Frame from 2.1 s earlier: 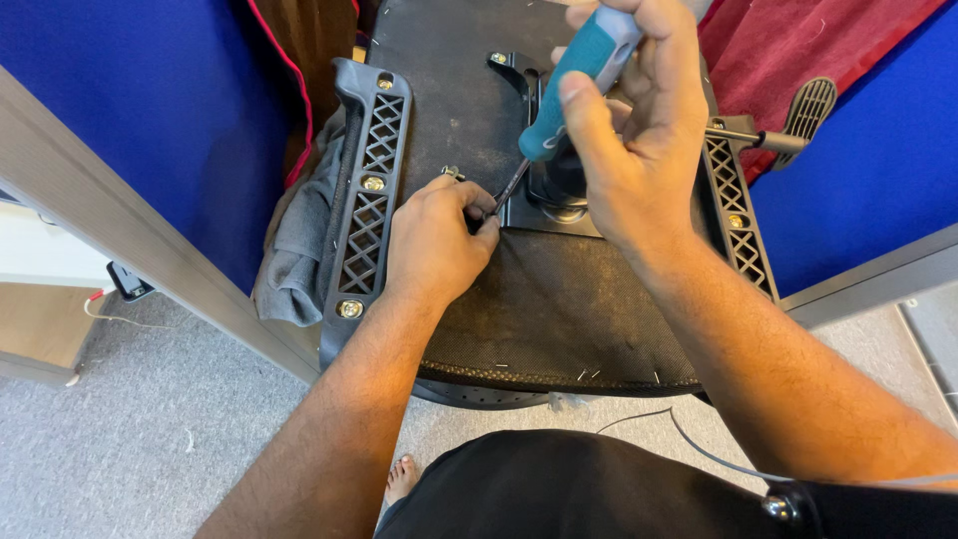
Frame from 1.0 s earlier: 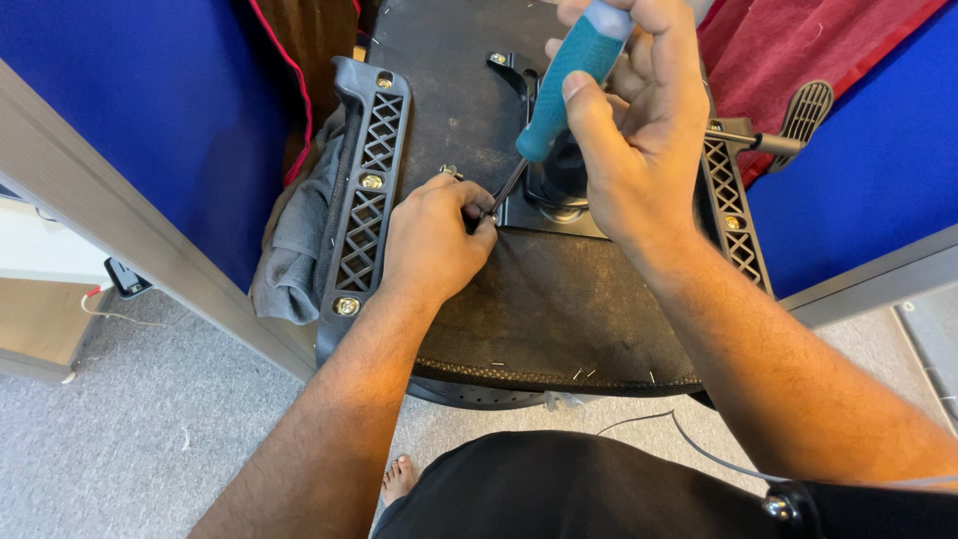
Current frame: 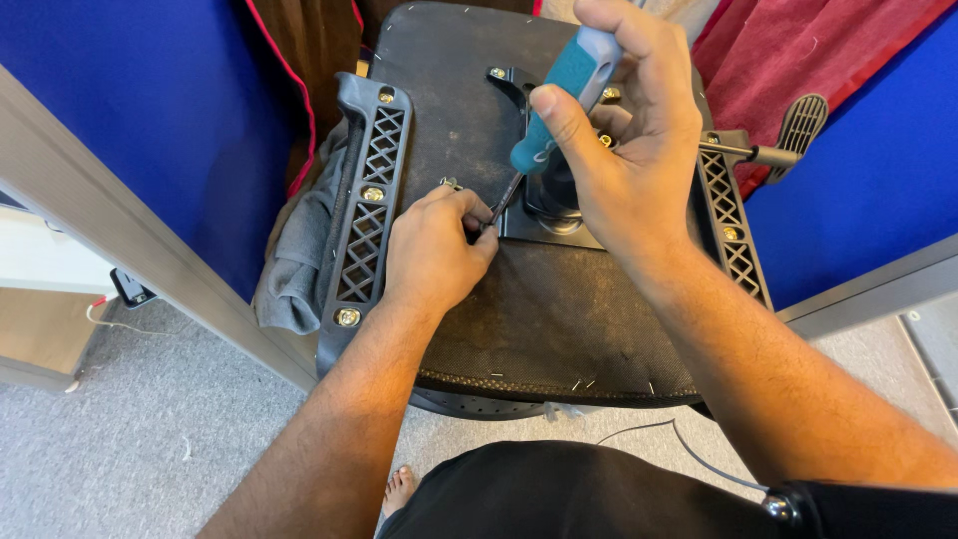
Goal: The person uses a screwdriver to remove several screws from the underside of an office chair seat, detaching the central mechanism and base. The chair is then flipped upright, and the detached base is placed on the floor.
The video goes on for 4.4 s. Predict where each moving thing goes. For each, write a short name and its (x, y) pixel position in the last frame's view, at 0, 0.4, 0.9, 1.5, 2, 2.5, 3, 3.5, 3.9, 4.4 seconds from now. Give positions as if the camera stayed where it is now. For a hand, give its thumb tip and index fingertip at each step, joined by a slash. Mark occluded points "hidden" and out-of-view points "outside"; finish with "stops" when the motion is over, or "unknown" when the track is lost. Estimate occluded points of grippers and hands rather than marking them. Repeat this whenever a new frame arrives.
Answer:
right hand: (549, 101)/(589, 20) (551, 95)/(590, 19) (558, 94)/(586, 13) (545, 99)/(594, 20) (561, 93)/(616, 16) (551, 94)/(601, 14) (568, 99)/(606, 14) (563, 94)/(614, 6) (562, 98)/(603, 9) (553, 95)/(611, 2)

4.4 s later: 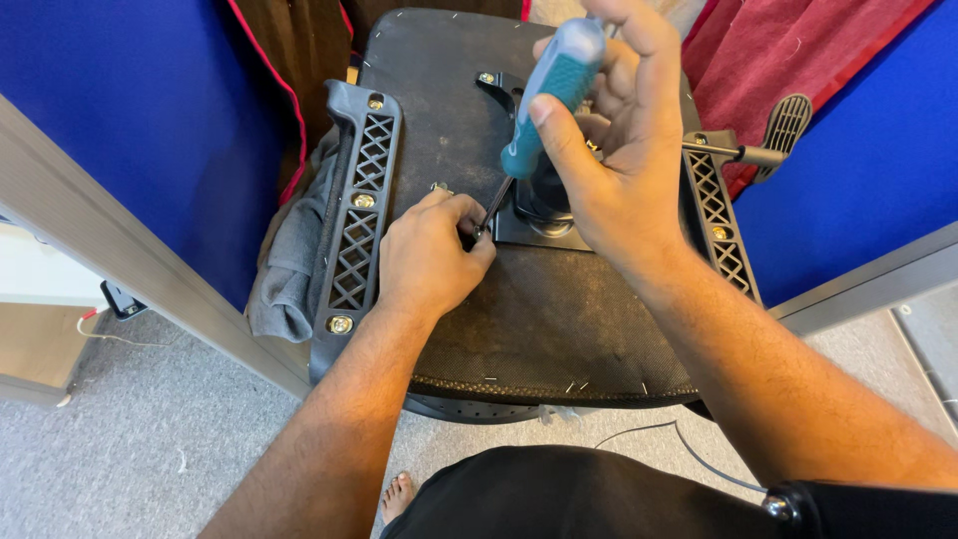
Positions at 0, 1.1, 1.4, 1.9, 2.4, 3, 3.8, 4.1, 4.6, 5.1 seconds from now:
teal-handled screwdriver: (528, 141) (545, 139) (546, 140) (548, 138) (542, 141) (675, 181) (653, 243) stops
left hand: (488, 237)/(476, 230) (488, 233)/(475, 230) (487, 233)/(474, 226) (484, 235)/(476, 227) (482, 240)/(474, 226) (487, 228)/(468, 225) (484, 230)/(464, 219) (483, 227)/(459, 219) stops
right hand: (540, 107)/(593, 17) (564, 104)/(622, 19) (562, 108)/(619, 22) (573, 108)/(602, 12) (552, 112)/(609, 14) (647, 121)/(689, 54) (601, 202)/(606, 175) stops

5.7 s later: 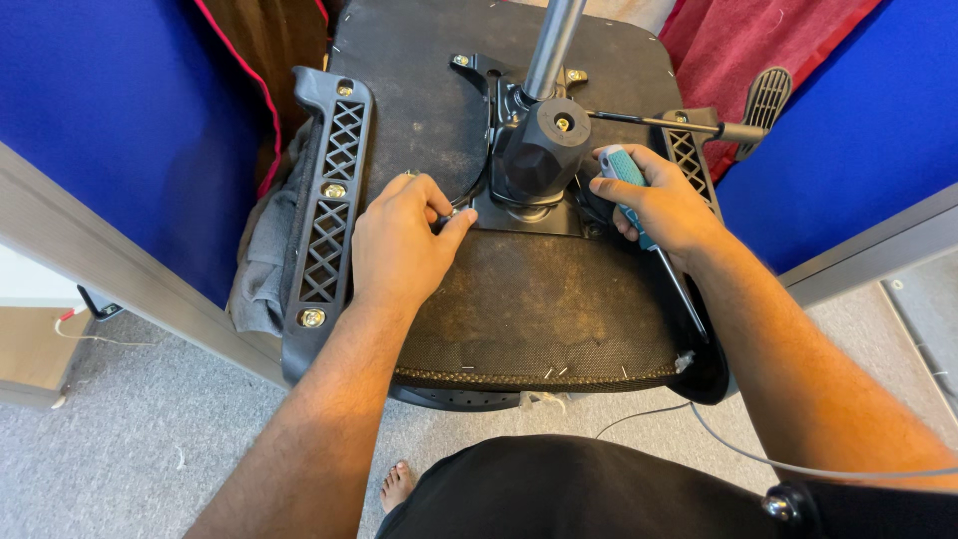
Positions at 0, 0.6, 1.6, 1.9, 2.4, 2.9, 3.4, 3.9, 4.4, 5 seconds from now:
teal-handled screwdriver: (645, 232) (646, 233) (648, 233) (649, 234) (648, 234) (645, 232) (627, 259) (602, 261) stops
brass screw: (452, 216) (457, 217) (453, 215) (455, 216) (457, 216) (460, 217) (463, 217) (482, 208) (502, 200) (513, 197)
small metal washer: (457, 220) (457, 220) (457, 220) (457, 220) (457, 220) (459, 222) (514, 211) (518, 211) (516, 198) (514, 197)
left hand: (472, 216)/(446, 210) (472, 221)/(454, 205) (468, 217)/(453, 212) (473, 210)/(440, 218) (437, 182)/(439, 178) (457, 228)/(449, 223) (498, 208)/(504, 214) (472, 198)/(495, 178) (483, 197)/(501, 181) (492, 198)/(516, 197)
right hand: (597, 185)/(593, 160) (597, 185)/(594, 160) (599, 184)/(596, 159) (599, 185)/(595, 160) (599, 185)/(596, 161) (598, 185)/(594, 161) (558, 218)/(558, 206) (527, 213)/(534, 196) (528, 200)/(542, 184) (525, 199)/(542, 181)

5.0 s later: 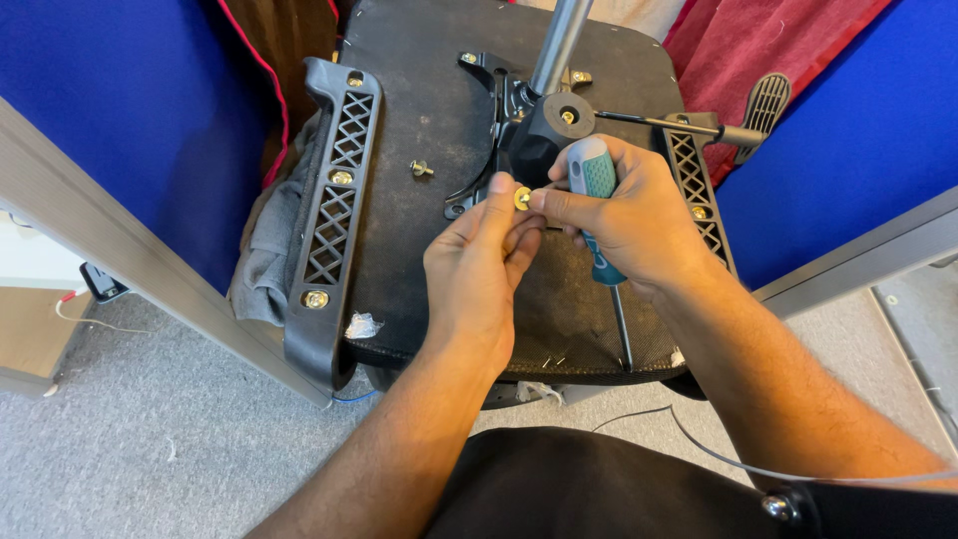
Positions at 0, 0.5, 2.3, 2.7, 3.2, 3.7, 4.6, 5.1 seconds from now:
teal-handled screwdriver: (606, 258) (607, 263) outside outside hidden hidden outside outside
brass screw: (519, 198) (493, 197) (410, 140) stops
small metal washer: (522, 198) (499, 197) (408, 142) stops
brass screw: (579, 76) (579, 76) (562, 62) (554, 49) hidden hidden (554, 45) (559, 42)
left hand: (501, 198)/(525, 197) (490, 193)/(503, 181) (548, 105)/(535, 84) (552, 100)/(536, 70) (545, 96)/(532, 65) (546, 96)/(532, 63) (542, 94)/(532, 68) (549, 88)/(538, 66)
right hand: (535, 199)/(552, 182) (529, 208)/(544, 192) outside outside unknown

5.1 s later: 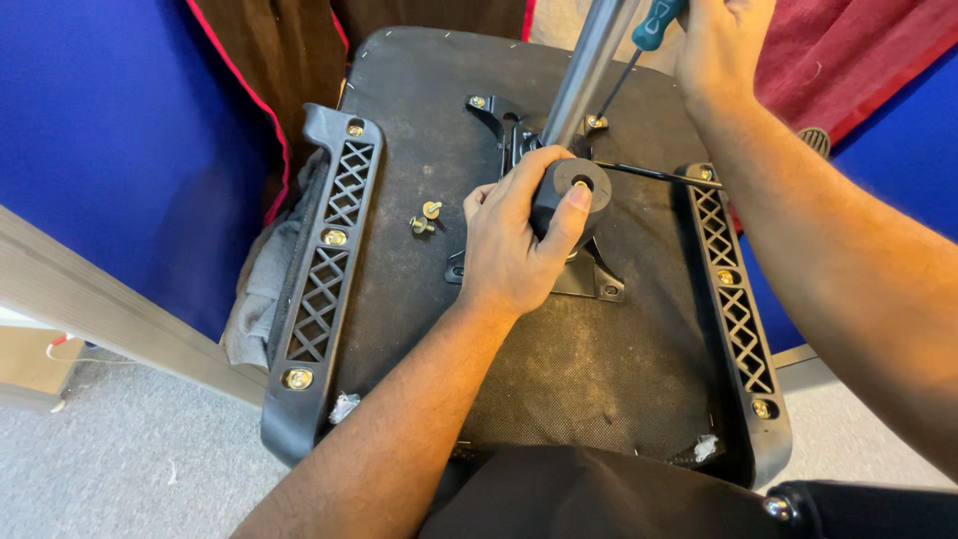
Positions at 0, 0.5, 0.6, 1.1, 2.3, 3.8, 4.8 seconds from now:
teal-handled screwdriver: (651, 28) (654, 23) (654, 23) (654, 20) (643, 248) stops

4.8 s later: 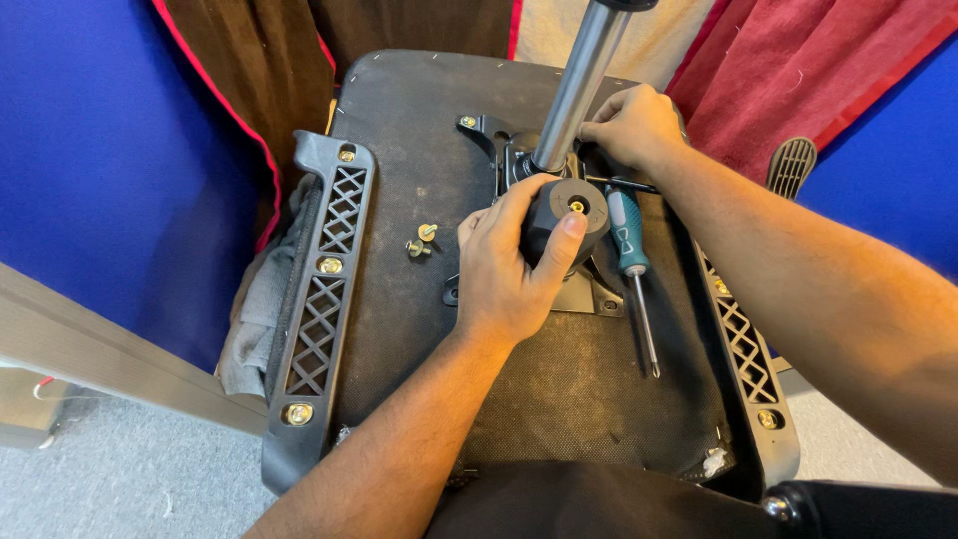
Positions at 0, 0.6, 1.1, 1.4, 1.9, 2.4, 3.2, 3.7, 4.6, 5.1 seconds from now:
right hand: (586, 135)/(600, 135) (585, 130)/(592, 125) (585, 133)/(602, 133) (584, 131)/(599, 126) (583, 137)/(597, 134) (580, 132)/(585, 126) (583, 133)/(588, 127) (583, 129)/(586, 123) stops

